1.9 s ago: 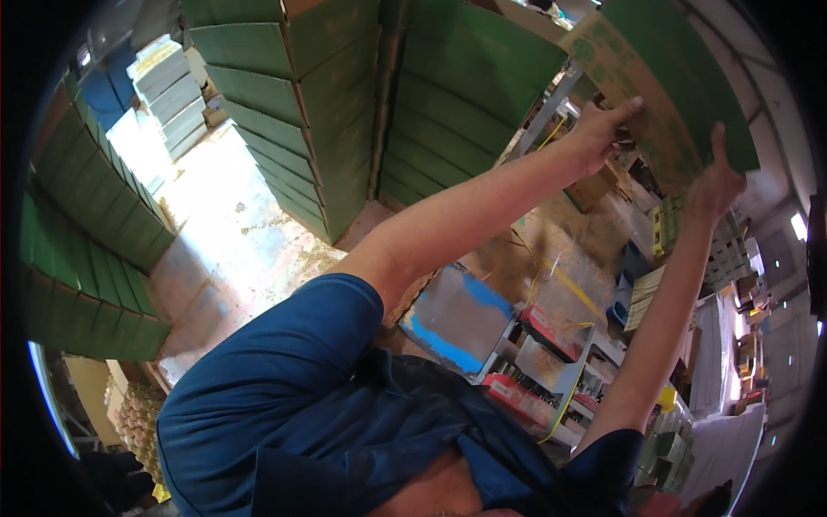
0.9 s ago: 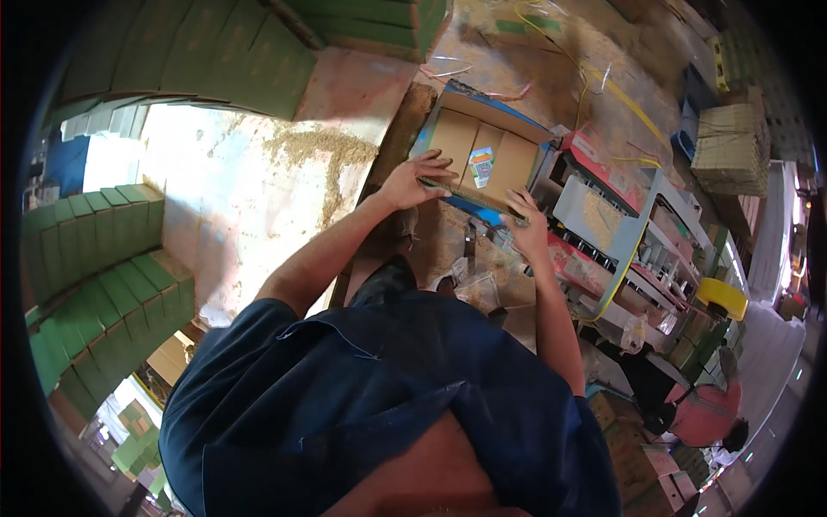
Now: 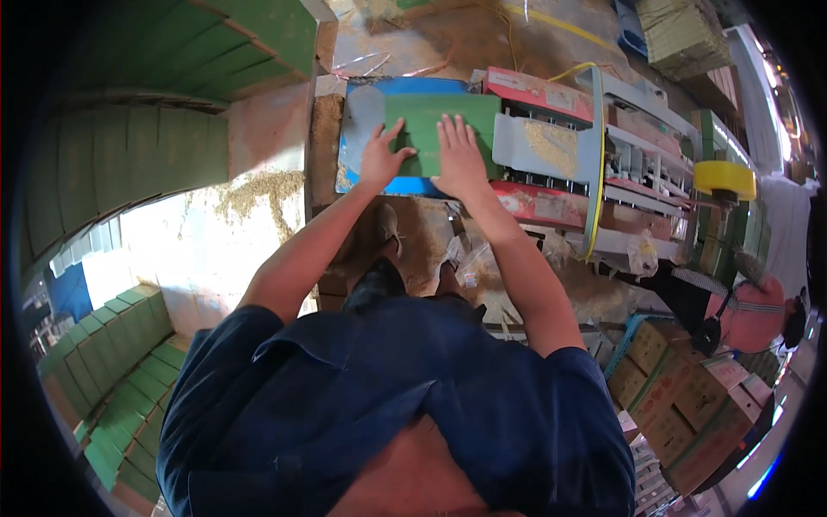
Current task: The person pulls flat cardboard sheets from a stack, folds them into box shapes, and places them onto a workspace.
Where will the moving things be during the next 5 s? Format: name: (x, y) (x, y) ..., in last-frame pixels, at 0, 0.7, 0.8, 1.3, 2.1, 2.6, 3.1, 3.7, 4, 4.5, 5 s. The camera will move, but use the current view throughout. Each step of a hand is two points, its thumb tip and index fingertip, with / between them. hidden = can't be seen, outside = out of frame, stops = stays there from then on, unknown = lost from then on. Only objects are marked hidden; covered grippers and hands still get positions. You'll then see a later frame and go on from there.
green and brown cardboard box: hidden hidden hidden hidden (393, 128) (386, 131) (423, 130) (518, 146) hidden hidden hidden
left hand: (416, 153)/(404, 120) (399, 122)/(403, 106) (343, 75)/(349, 54) unknown
right hand: (441, 167)/(444, 125) (395, 65)/(414, 18) outside unknown

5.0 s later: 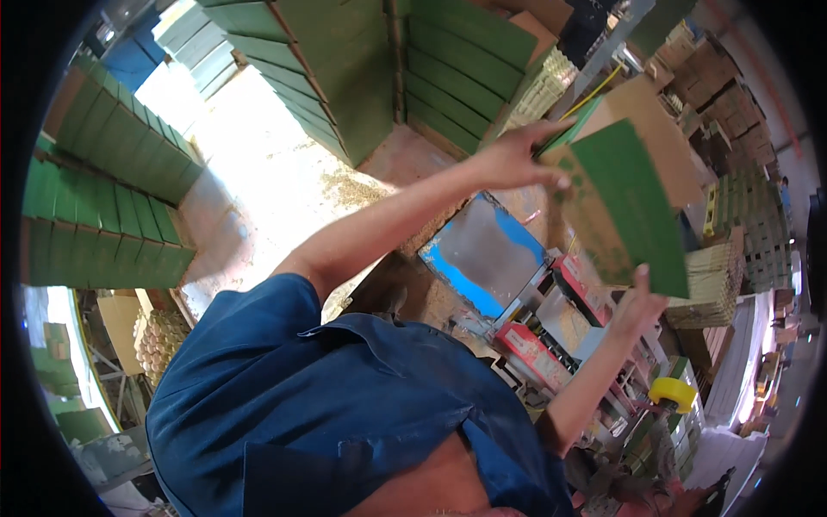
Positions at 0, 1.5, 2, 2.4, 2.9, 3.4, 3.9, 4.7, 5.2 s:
green and brown cardboard box: (627, 194) (532, 278) (558, 306) hidden hidden hidden hidden hidden hidden
green and brown cardboard box: (485, 26) (485, 26) (485, 26) (496, 20) (579, 56) (537, 245) (492, 253) (523, 275) (555, 311)
left hand: (561, 187)/(563, 122) (494, 268)/(511, 248) (517, 297)/(529, 279) (489, 150)/(493, 139) (509, 109)/(504, 103) (482, 254)/(489, 227) (455, 257)/(453, 233) (486, 269)/(502, 245) (520, 314)/(533, 297)
right hand: (639, 260)/(658, 246) (499, 289)/(513, 269) (537, 291)/(547, 278) (513, 55)/(524, 42) (625, 95)/(633, 93) (536, 284)/(546, 273) (523, 291)/(531, 286) (495, 287)/(503, 261) (486, 344)/(494, 334)

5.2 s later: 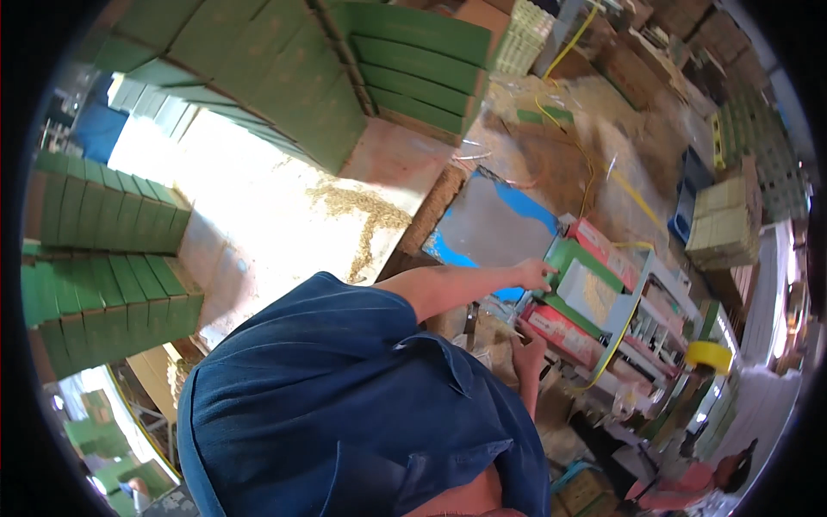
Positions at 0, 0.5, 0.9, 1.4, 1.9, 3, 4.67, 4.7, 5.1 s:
green and brown cardboard box: (433, 26) (445, 14) (478, 5) (542, 211) (508, 224) (533, 242) hidden hidden hidden
green and brown cardboard box: hidden (436, 55) (436, 55) (436, 55) (436, 55) (436, 55) (566, 116) (572, 130) (509, 231)
left hand: (543, 290)/(555, 270) (474, 140)/(475, 130) (482, 89)/(486, 90) (488, 232)/(493, 214) (467, 245)/(462, 227) (489, 236)/(508, 206) (475, 134)/(467, 116) (481, 147)/(471, 122) (468, 254)/(470, 219)
right hand: (511, 331)/(519, 318) (484, 58)/(495, 46) (544, 31)/(551, 32) (555, 261)/(562, 252) (523, 273)/(531, 260) (512, 262)/(534, 235) (600, 152)/(611, 138) (603, 179)/(615, 164) (520, 279)/(529, 266)

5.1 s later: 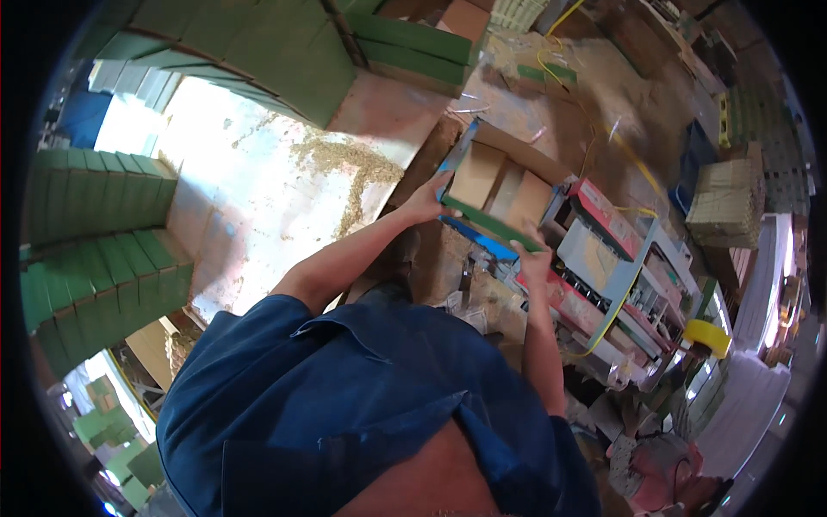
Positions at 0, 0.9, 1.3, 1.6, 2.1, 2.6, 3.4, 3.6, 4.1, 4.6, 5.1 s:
green and brown cardboard box: (504, 191) (493, 199) (537, 216) (569, 241) hidden hidden hidden hidden hidden hidden hidden
green and brown cardboard box: (420, 23) (420, 23) (420, 23) (420, 23) (420, 23) (420, 48) (546, 175) (510, 200) (503, 202) (507, 200) (522, 206)
left hand: (461, 215)/(463, 179) (457, 197)/(467, 161) (504, 217)/(518, 188) (539, 246)/(554, 224) (449, 134)/(452, 125) (414, 98)/(406, 91) (482, 183)/(454, 139) (474, 211)/(476, 174) (477, 200)/(473, 167) (471, 199)/(476, 173) (487, 188)/(496, 166)
right hand: (515, 242)/(524, 228) (460, 214)/(487, 177) (509, 240)/(530, 215) (505, 288)/(515, 274) (473, 84)/(487, 62) (421, 93)/(432, 85) (557, 237)/(566, 225) (519, 249)/(525, 236) (557, 184)/(573, 168) (486, 228)/(501, 191) (513, 231)/(521, 195)

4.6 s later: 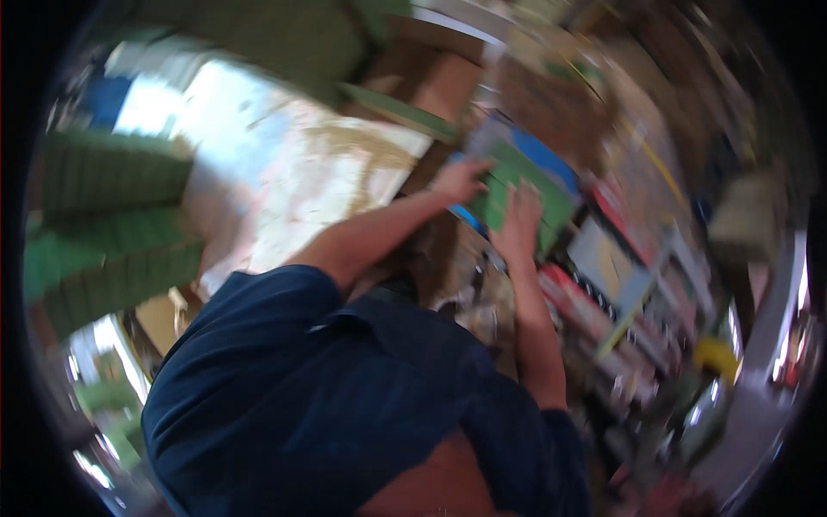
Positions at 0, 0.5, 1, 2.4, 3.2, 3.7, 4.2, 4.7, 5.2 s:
green and brown cardboard box: (523, 196) (539, 204) (578, 234) hidden hidden hidden hidden hidden hidden
green and brown cardboard box: (416, 84) (416, 84) (416, 84) (512, 185) (525, 192) (578, 232) (607, 280) hidden hidden
left hand: (486, 193)/(494, 166) (504, 183)/(514, 160) (548, 224)/(560, 207) (463, 191)/(465, 175) (469, 177)/(480, 142) (535, 222)/(553, 199) (456, 222)/(463, 204) (218, 68)/(206, 69) (168, 41)/(200, 21)
right hand: (500, 224)/(517, 186) (528, 229)/(538, 192) (509, 274)/(523, 253) (520, 237)/(528, 226) (491, 209)/(510, 177) (516, 262)/(528, 241) (511, 273)/(517, 257) unknown

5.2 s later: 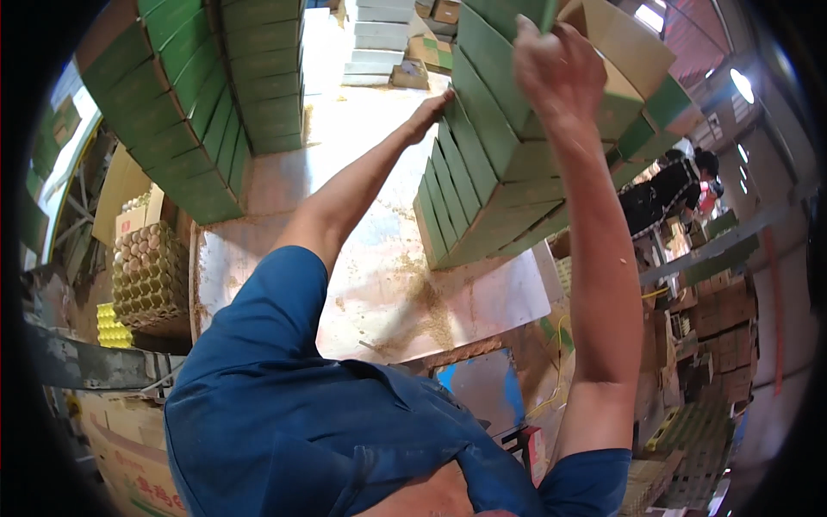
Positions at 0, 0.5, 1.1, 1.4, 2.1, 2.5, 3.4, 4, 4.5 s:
green and brown cardboard box: (569, 52) (582, 64) (669, 286) (557, 379) (490, 399) (499, 398) (503, 438) hidden hidden
green and brown cardboard box: (510, 103) (510, 103) (510, 103) (510, 103) (510, 103) (510, 103) (510, 103) (510, 103) (585, 140)
left hand: (451, 89)/(464, 103) (459, 92)/(458, 91) (546, 250)/(580, 248) (501, 339)/(519, 347) (467, 381)/(482, 363) (476, 389)/(480, 369) (477, 431)/(494, 418) (467, 338)/(472, 329) (498, 181)/(514, 201)
right hand: (516, 23)/(539, 41) (589, 19)/(591, 26) (767, 353)/(763, 334) (570, 422)/(585, 415) (464, 431)/(473, 422) (487, 430)/(498, 424) (468, 448)/(491, 443) (550, 290)/(588, 259) (591, 105)/(597, 117)

